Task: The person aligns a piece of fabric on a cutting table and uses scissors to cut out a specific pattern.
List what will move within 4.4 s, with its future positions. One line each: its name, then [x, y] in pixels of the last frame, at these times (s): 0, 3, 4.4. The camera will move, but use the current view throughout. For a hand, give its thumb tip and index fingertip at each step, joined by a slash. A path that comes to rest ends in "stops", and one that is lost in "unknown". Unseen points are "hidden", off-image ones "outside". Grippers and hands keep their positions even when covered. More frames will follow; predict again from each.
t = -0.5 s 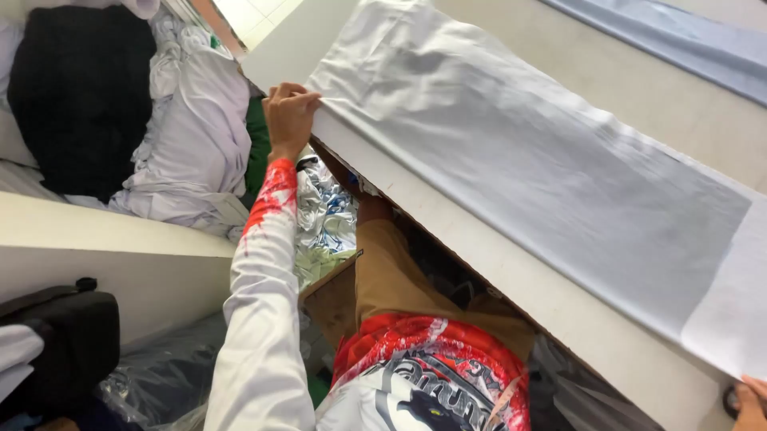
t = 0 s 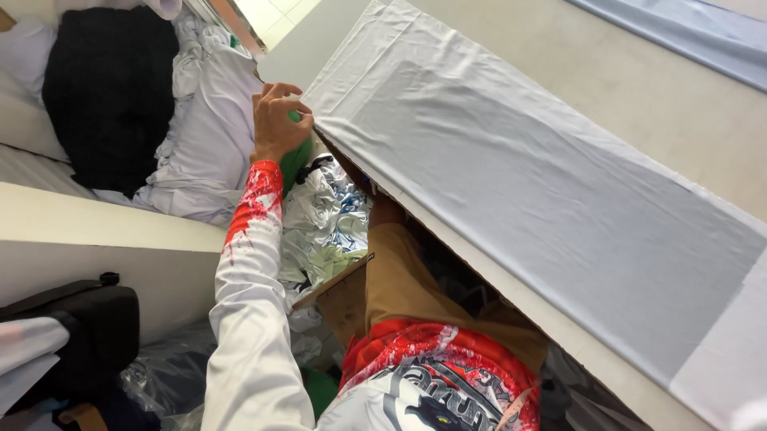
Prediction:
white folded fabric with grey panel: [527, 198] [580, 188] [594, 177]
left hand: [306, 115]/[309, 115] [389, 96]/[376, 59] [391, 98]/[375, 71]

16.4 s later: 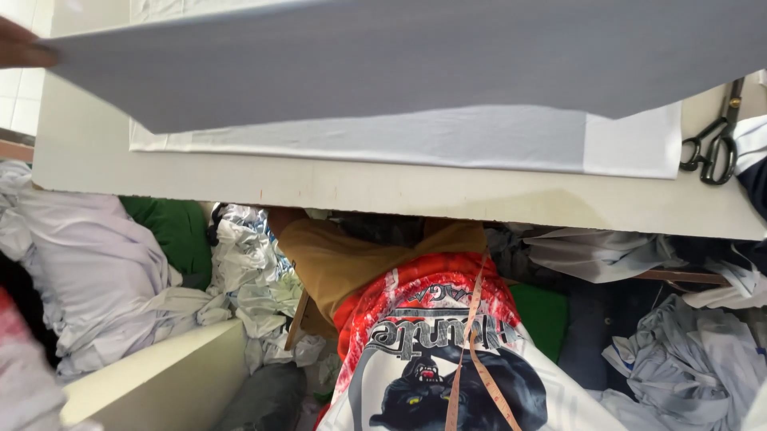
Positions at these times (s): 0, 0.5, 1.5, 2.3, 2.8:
light blue fabric pattern piece: hidden [433, 40] [418, 121] stops

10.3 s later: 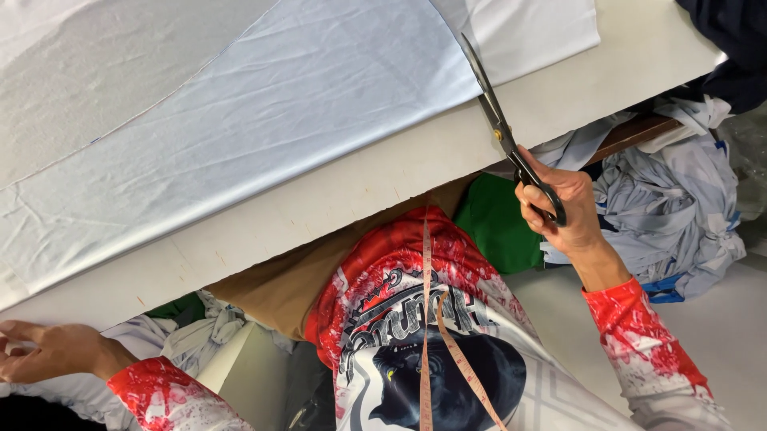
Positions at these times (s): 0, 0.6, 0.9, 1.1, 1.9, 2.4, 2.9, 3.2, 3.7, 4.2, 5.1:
black tailor scissors: [503, 134] [503, 118] [502, 117] [504, 105] [497, 82] [493, 69] [493, 55] [490, 57] [483, 40] [472, 25] outside
left hand: outside/[1, 327] outside outside/[4, 323] outside/[12, 330] outside outside stops
right hand: [523, 192]/[520, 151] [546, 176]/[522, 134] [560, 171]/[523, 132] [535, 166]/[523, 122] [550, 136]/[520, 98] [555, 112]/[519, 82] [536, 103]/[519, 67] [554, 92]/[516, 67] [533, 73]/[506, 51] [516, 72]/[493, 34] [514, 35]/outside

